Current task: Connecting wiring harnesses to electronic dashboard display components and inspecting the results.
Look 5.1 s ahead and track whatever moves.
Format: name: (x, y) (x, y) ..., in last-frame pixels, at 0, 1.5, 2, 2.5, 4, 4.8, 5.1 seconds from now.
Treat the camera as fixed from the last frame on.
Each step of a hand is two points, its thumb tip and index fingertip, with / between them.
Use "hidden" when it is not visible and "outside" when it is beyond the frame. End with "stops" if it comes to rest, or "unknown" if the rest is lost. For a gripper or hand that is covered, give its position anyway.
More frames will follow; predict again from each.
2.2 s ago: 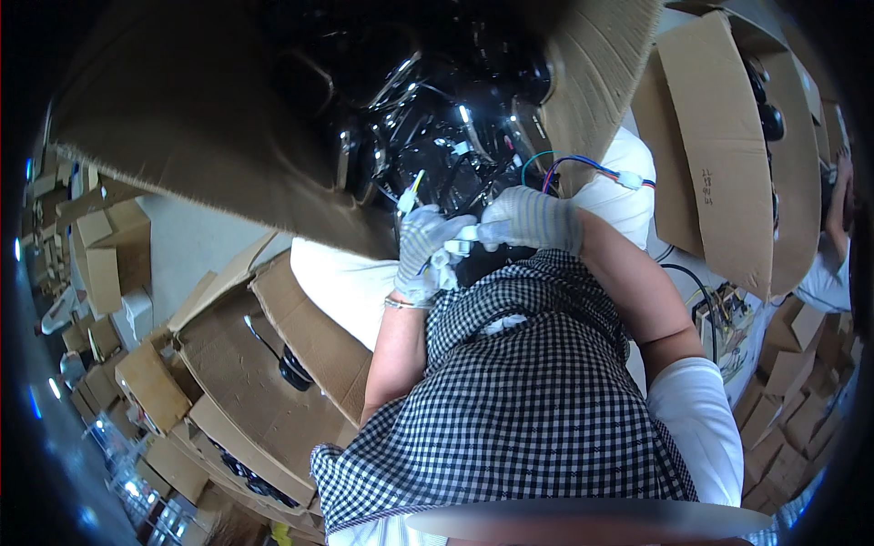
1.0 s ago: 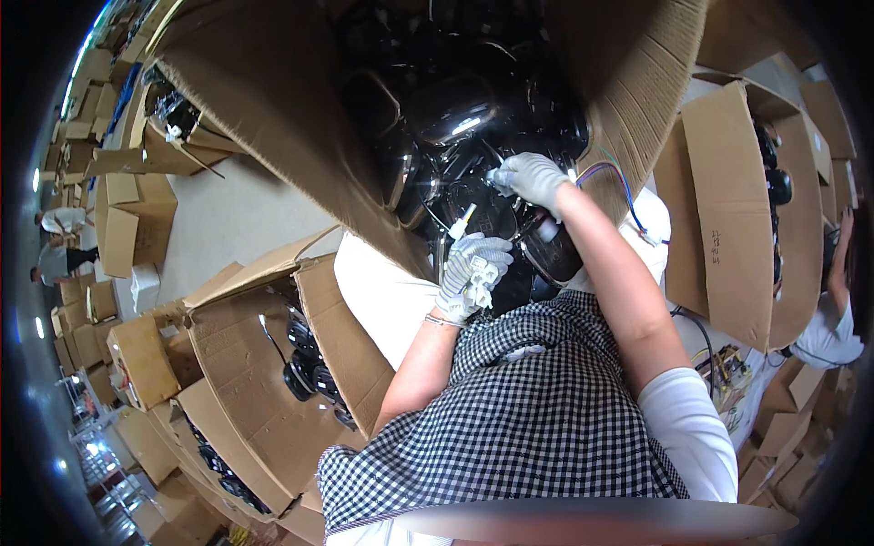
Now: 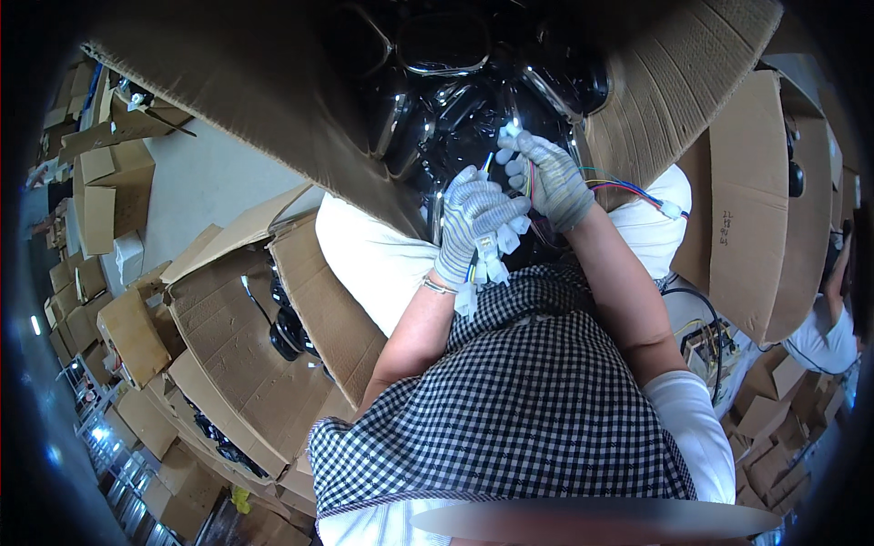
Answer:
multicolored test wire harness with white connectors: (598, 183) (600, 173) (605, 177) (614, 185) (630, 142) (610, 171) (599, 185)
bunch of black dashboard displays with cables: (471, 157) (471, 138) (465, 146) (488, 144) (464, 146) (462, 152) (483, 139)
left hand: (509, 218)/(514, 206) (501, 218)/(508, 216) (483, 195)/(480, 184) (508, 214)/(517, 204) (484, 207)/(490, 206) (507, 223)/(514, 209) (514, 215)/(512, 194)
right hand: (525, 135)/(506, 143) (481, 169)/(468, 162) (530, 141)/(511, 145) (519, 169)/(502, 172) (539, 143)/(534, 141) (466, 22)/(460, 25) (477, 201)/(451, 190)

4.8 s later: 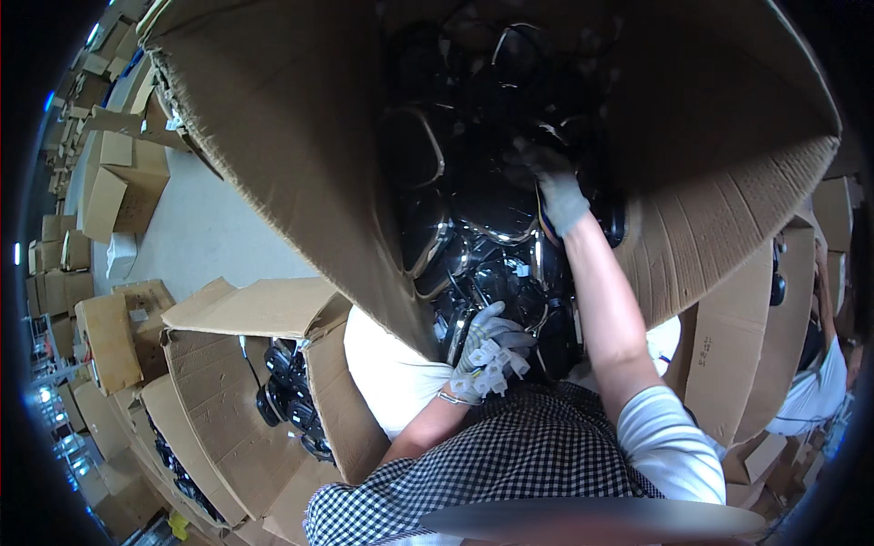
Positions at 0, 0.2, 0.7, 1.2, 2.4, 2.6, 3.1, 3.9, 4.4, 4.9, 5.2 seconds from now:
multicolored test wire harness with white connectors: (627, 342) (620, 361) (599, 288) (581, 238) (622, 311) (617, 304) (610, 306) (622, 347) (663, 401) (604, 378) (595, 409)
bunch of black dashboard displays with cables: (492, 280) (508, 266) (491, 270) (482, 269) (505, 278) (505, 282) (499, 282) (538, 298) (572, 495) (437, 544) (363, 469)
left hand: (520, 351)/(528, 340) (524, 341)/(526, 321) (505, 334)/(512, 305) (494, 325)/(505, 308) (501, 325)/(506, 332) (509, 343)/(497, 339) (503, 346)/(487, 346) (541, 247)/(543, 226) outside outside outside
right hand: (521, 153)/(512, 151) (525, 362)/(503, 347) (481, 75)/(474, 76) (515, 253)/(515, 249) (550, 345)/(558, 343) (550, 350)/(555, 346) (548, 359)/(548, 358) (644, 368)/(629, 363) (627, 383)/(604, 376) (451, 328)/(428, 338) (469, 401)/(456, 379)

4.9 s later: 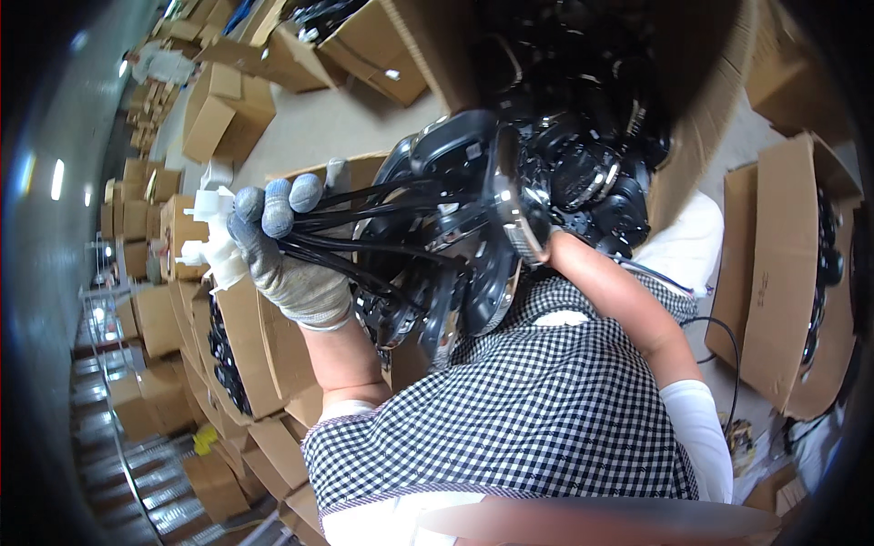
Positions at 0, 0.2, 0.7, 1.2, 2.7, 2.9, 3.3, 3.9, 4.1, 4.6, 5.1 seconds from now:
multicolored test wire harness with white connectors: (647, 270) (623, 246) hidden hidden hidden hidden (613, 232) (666, 223) (668, 218) (689, 256) (690, 222)
bunch of black dashboard displays with cables: (423, 232) (392, 241) (297, 289) (367, 272) (358, 273) (358, 273) (358, 273) (358, 273) (358, 273) hidden hidden
bunch of black dashboard displays with cables: hidden hidden hidden hidden hidden hidden (566, 158) (581, 183) (583, 172) (586, 172) (577, 162)
left hand: (234, 231)/(249, 227) (209, 260)/(225, 232) (180, 279)/(191, 250) (320, 242)/(320, 242) (549, 180)/(536, 146) (565, 149)/(567, 132) (588, 208)/(608, 201) (575, 260)/(574, 269) (592, 233)/(596, 242) (674, 251)/(654, 273) (605, 232)/(614, 218)
right hand: (505, 201)/(483, 201) (504, 224)/(497, 212) (490, 158)/(485, 162) (389, 263)/(385, 259) (576, 174)/(572, 163) (578, 184)/(574, 168) (651, 215)/(637, 225) (600, 272)/(599, 270) (609, 257)/(610, 259) (643, 276)/(644, 289) (620, 219)/(622, 223)

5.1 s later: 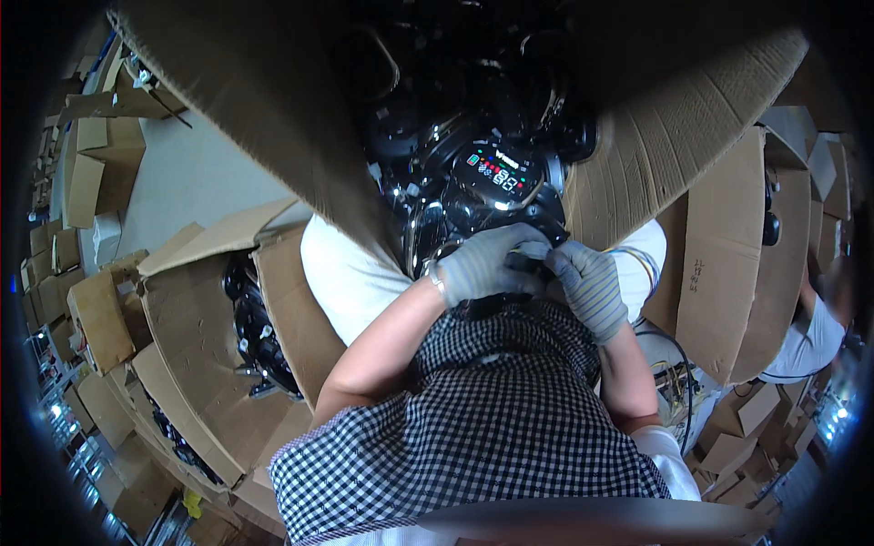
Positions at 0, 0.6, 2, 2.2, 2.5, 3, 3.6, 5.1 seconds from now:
multicolored test wire harness with white connectors: (636, 254) hidden hidden hidden hidden (559, 201) (557, 196) (512, 206)
bunch of black dashboard displays with cables: (494, 180) (442, 122) (452, 148) (422, 141) (446, 138) (423, 150) (461, 160) (429, 159)
left hand: (535, 265)/(543, 244) (455, 150)/(474, 149) (431, 146)/(449, 141) (452, 171)/(461, 158) (470, 148)/(486, 139) (487, 167)/(492, 163) (490, 221)/(483, 186) (492, 258)/(502, 236)
right hand: (554, 254)/(555, 254) (482, 43)/(484, 40) outside outside (456, 33)/(452, 18) (481, 198)/(471, 183) (514, 210)/(506, 215) (509, 163)/(506, 139)

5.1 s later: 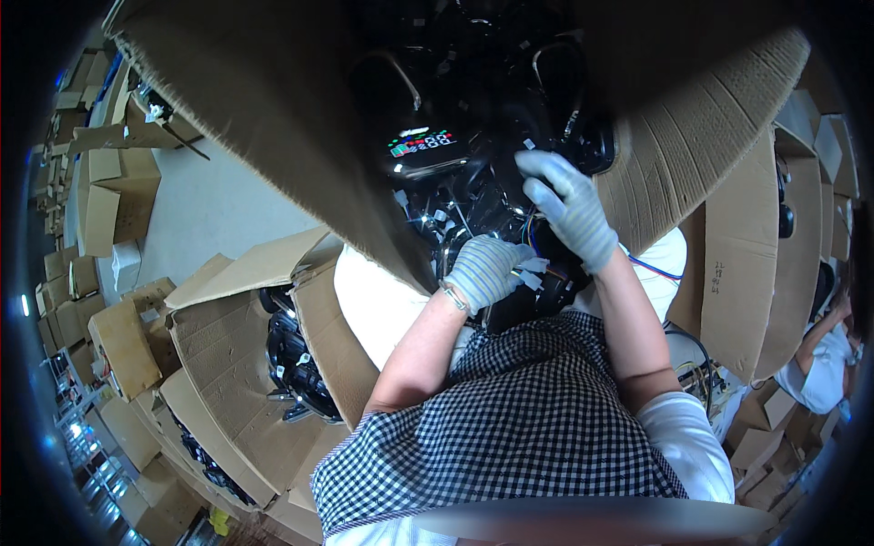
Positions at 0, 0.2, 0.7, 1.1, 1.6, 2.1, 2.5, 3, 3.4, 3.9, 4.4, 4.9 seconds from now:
multicolored test wire harness with white connectors: (535, 225) (559, 198) (543, 170) (593, 208) (647, 257) (565, 220) (532, 264) (624, 261) (640, 257) (649, 266) hidden hidden
bunch of black dashboard displays with cables: (451, 184) (439, 191) (432, 183) (424, 177) (429, 178) (446, 190) (453, 185) (453, 179) (460, 184) (475, 179) (452, 187) (449, 193)
left hand: (520, 277)/(528, 255) (524, 270)/(523, 246) (495, 218)/(503, 197) (494, 210)/(503, 191) (474, 207)/(481, 186) (530, 254)/(541, 207) (508, 232)/(508, 207) (527, 235)/(518, 203) (518, 242)/(528, 217) (545, 274)/(553, 250) (550, 258)/(552, 236) (540, 233)/(554, 201)
right hand: (531, 187)/(527, 163) (540, 256)/(533, 242) (571, 67)/(549, 62) (434, 75)/(427, 69) (509, 103)/(500, 105) (543, 259)/(535, 242) (551, 227)/(535, 234) (535, 227)/(528, 247) (549, 225)/(541, 243) (565, 248)/(564, 267) (515, 177)/(515, 166) (575, 236)/(558, 237)

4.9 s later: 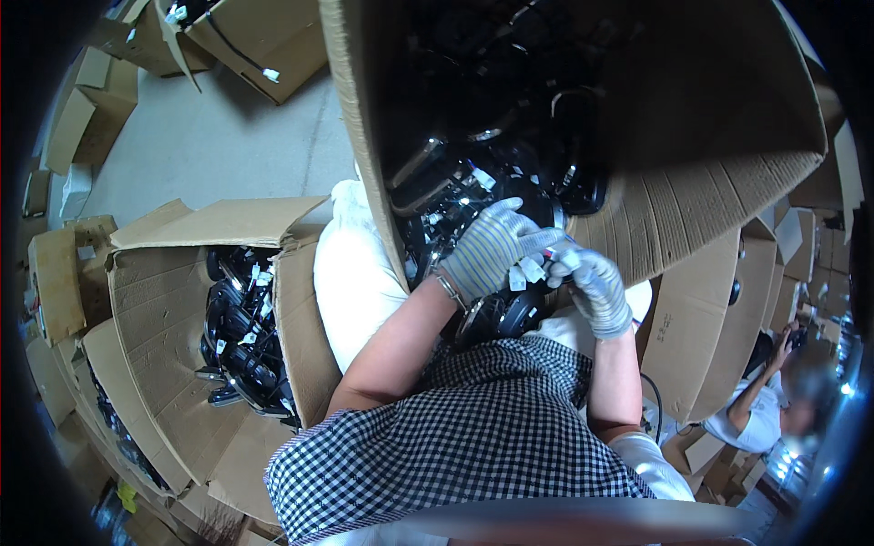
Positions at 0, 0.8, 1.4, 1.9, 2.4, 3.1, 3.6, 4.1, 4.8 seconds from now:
multicolored test wire harness with white connectors: hidden hidden hidden hidden hidden (577, 271) (632, 308) (583, 260) (587, 278)
bunch of black dashboard displays with cables: (457, 198) (458, 196) (485, 197) (484, 205) (464, 201) (475, 197) (490, 192) (499, 205) (497, 206)
left hand: (535, 257)/(558, 231) (522, 247)/(528, 246) (538, 251)/(516, 249) (537, 259)/(533, 264) (520, 271)/(523, 262) (528, 289)/(549, 257) (519, 254)/(520, 246) (503, 277)/(510, 270) (501, 287)/(502, 289)
right hand: (577, 266)/(556, 264) (577, 251)/(571, 233) (572, 257)/(569, 243) (572, 261)/(571, 256) (525, 192)/(511, 194) (545, 302)/(525, 298) (567, 270)/(558, 273) (538, 294)/(529, 286) (512, 313)/(508, 305)

